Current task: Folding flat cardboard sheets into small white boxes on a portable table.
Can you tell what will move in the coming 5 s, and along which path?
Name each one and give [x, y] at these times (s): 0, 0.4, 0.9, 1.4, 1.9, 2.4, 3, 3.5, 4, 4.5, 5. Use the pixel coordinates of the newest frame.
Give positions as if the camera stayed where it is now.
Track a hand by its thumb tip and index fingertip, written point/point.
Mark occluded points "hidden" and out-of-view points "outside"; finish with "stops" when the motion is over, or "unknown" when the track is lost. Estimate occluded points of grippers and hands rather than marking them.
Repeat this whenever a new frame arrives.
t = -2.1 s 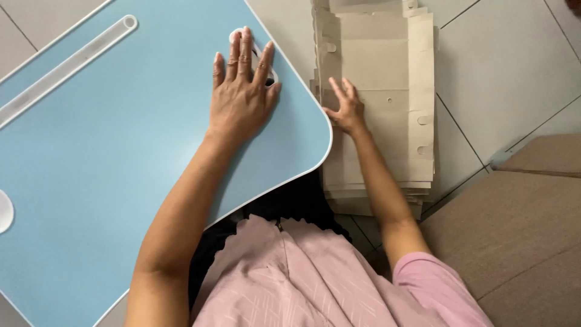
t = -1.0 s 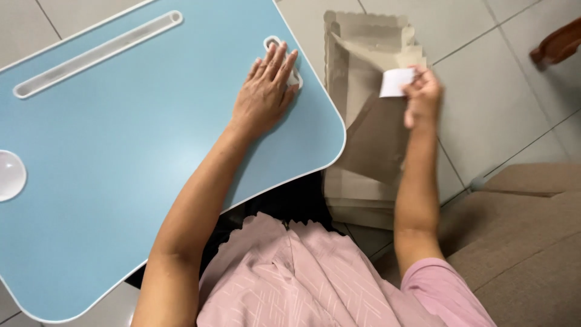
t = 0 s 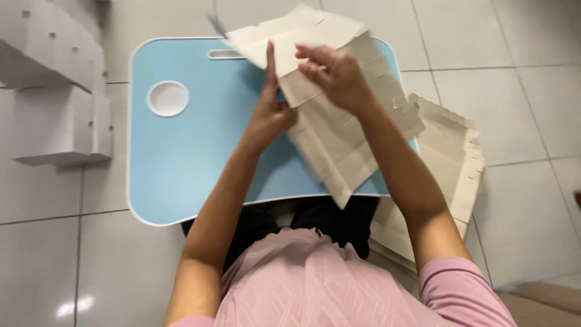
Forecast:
cardboard box blank, brown inside and white outside: [329, 98] [272, 91] [281, 104] [283, 111] [283, 105] [284, 110] [280, 113] [280, 130] [273, 113] [277, 106] [274, 100]
left hand: [291, 115]/[269, 45] [252, 127]/[253, 95] [248, 210]/[252, 183] [251, 170]/[256, 142] [262, 159]/[252, 124] [290, 187]/[294, 163] [248, 204]/[253, 179] [232, 204]/[238, 193] [210, 119]/[201, 102] [281, 143]/[282, 119] [283, 140]/[281, 115]
right hand: [301, 68]/[298, 46] [272, 123]/[277, 104] [327, 203]/[322, 172] [345, 164]/[338, 159] [264, 210]/[262, 178] [312, 208]/[326, 157] [332, 205]/[326, 172] [367, 190]/[363, 185] [331, 96]/[333, 80] [298, 103]/[291, 96] [283, 54]/[284, 42]

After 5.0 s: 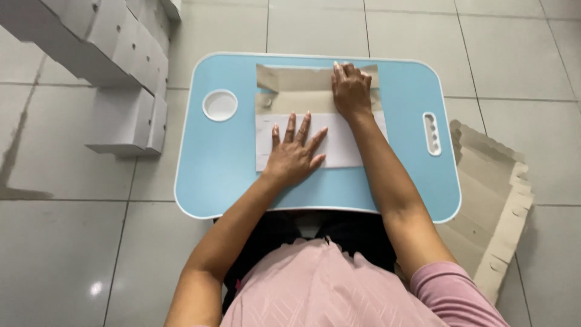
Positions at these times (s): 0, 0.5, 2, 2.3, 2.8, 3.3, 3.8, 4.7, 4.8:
cardboard box blank, brown inside and white outside: [319, 116] [320, 119] [318, 129] [321, 127] [323, 127] [319, 128] [315, 129] [314, 124] [311, 124]
left hand: [323, 155]/[324, 131] [298, 111]/[289, 92] [299, 110]/[284, 90] [299, 110]/[283, 89] [310, 115]/[297, 91] [294, 114]/[278, 91] [287, 112]/[272, 89] [302, 118]/[291, 95] [301, 118]/[290, 96]
right hand: [332, 76]/[334, 65] [342, 73]/[341, 71] [337, 97]/[337, 97] [302, 112]/[310, 96] [351, 108]/[366, 90] [351, 107]/[363, 89] [317, 121]/[325, 100] [314, 114]/[322, 93] [309, 131]/[313, 107]

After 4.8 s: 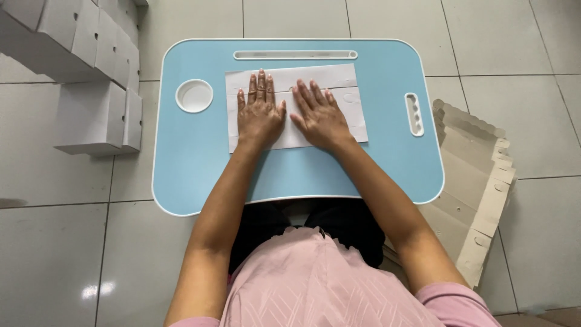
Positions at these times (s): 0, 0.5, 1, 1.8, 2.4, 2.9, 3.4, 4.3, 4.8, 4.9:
cardboard box blank, brown inside and white outside: [292, 107] [296, 109] [296, 105] [294, 101] [292, 103] [303, 123] [304, 123] [305, 135] [304, 128] [304, 127]
left hand: [282, 101]/[269, 78] [314, 134]/[304, 101] [299, 116]/[292, 91] [258, 104]/[252, 82] [250, 104]/[250, 108] [306, 189]/[305, 162] [259, 194]/[234, 159] [282, 201]/[300, 190] [320, 205]/[340, 191] [320, 203]/[340, 186]
right hand: [291, 114]/[294, 89] [311, 94]/[329, 72] [307, 117]/[307, 92] [319, 107]/[330, 80] [339, 103]/[346, 111] [307, 201]/[311, 170] [370, 181]/[384, 155] [355, 192]/[360, 167] [363, 184]/[375, 154] [400, 166]/[409, 140]

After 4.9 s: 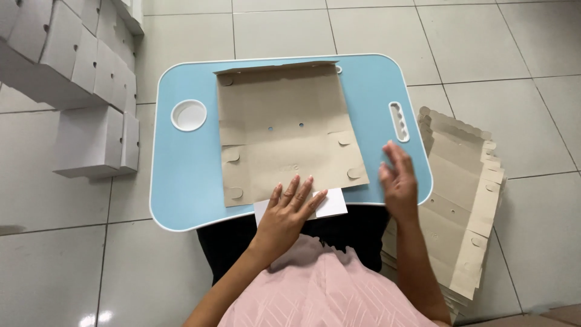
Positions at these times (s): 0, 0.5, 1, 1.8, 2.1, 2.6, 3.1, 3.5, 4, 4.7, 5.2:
cardboard box blank, brown inside and white outside: [288, 137] [287, 140] [286, 142] [298, 136] [299, 143] [301, 141] [295, 139] [296, 141] [298, 141] [294, 136] [293, 141]
left hand: [307, 211]/[326, 193] [310, 217]/[325, 199] [210, 173]/[198, 148] [309, 152]/[311, 123] [308, 157]/[311, 131] [306, 149]/[309, 124] [229, 94]/[223, 71] [265, 96]/[245, 78] [266, 96]/[266, 58] [264, 78]/[253, 56] [288, 230]/[272, 185]
right hand: [382, 169]/[389, 145] [338, 132]/[338, 111] [304, 158]/[313, 131] [325, 136]/[319, 122] [358, 88]/[353, 74] [310, 90]/[305, 82] [311, 94]/[305, 71] [313, 85]/[332, 58] [302, 85]/[309, 61] [315, 71]/[316, 49] [327, 226]/[330, 177]

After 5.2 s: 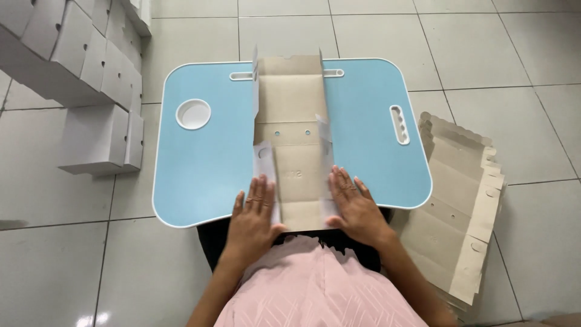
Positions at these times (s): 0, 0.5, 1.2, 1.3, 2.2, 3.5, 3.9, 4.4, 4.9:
cardboard box blank, brown inside and white outside: [293, 142] [295, 146] [294, 142] [294, 142] [289, 141] [274, 134] [278, 136] [298, 131] [304, 136]
left hand: [288, 230]/[272, 185] [292, 241]/[284, 205] [271, 213]/[277, 193] [273, 214]/[279, 195] [239, 202]/[241, 179] [301, 204]/[306, 185] [313, 208]/[317, 195] [274, 187]/[272, 162] [282, 213]/[282, 194]
right hand: [326, 227]/[330, 178] [318, 240]/[323, 201] [331, 202]/[328, 194] [334, 198]/[333, 191] [336, 196]/[338, 196] [320, 196]/[322, 176] [318, 194]/[309, 182] [352, 181]/[357, 160] [297, 216]/[293, 205]

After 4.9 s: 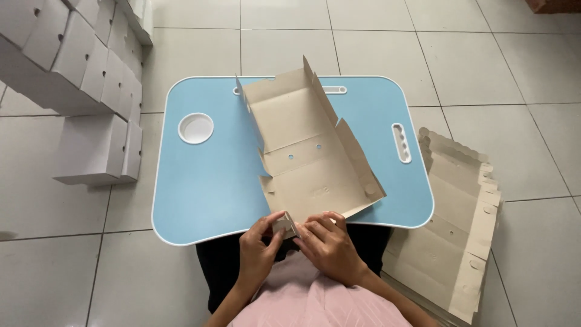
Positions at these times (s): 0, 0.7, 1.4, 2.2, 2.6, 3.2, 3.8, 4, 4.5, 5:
cardboard box blank, brown inside and white outside: [306, 154] [306, 155] [303, 154] [268, 143] [273, 138] [277, 147] [273, 151] stops
left hand: [283, 233]/[283, 213] [288, 230]/[285, 221] [280, 224]/[269, 203] [303, 132]/[303, 121] [313, 133]/[321, 118] [307, 165]/[316, 151] [308, 174]/[311, 159] [310, 172]/[312, 159] [314, 174]/[316, 165] [317, 179]/[317, 172]
right hand: [299, 237]/[295, 225] [297, 234]/[294, 219] [288, 234]/[283, 220] [349, 178]/[342, 178] [312, 170]/[321, 181] [324, 178]/[321, 174] [324, 169]/[322, 173] [322, 169]/[321, 176] stops

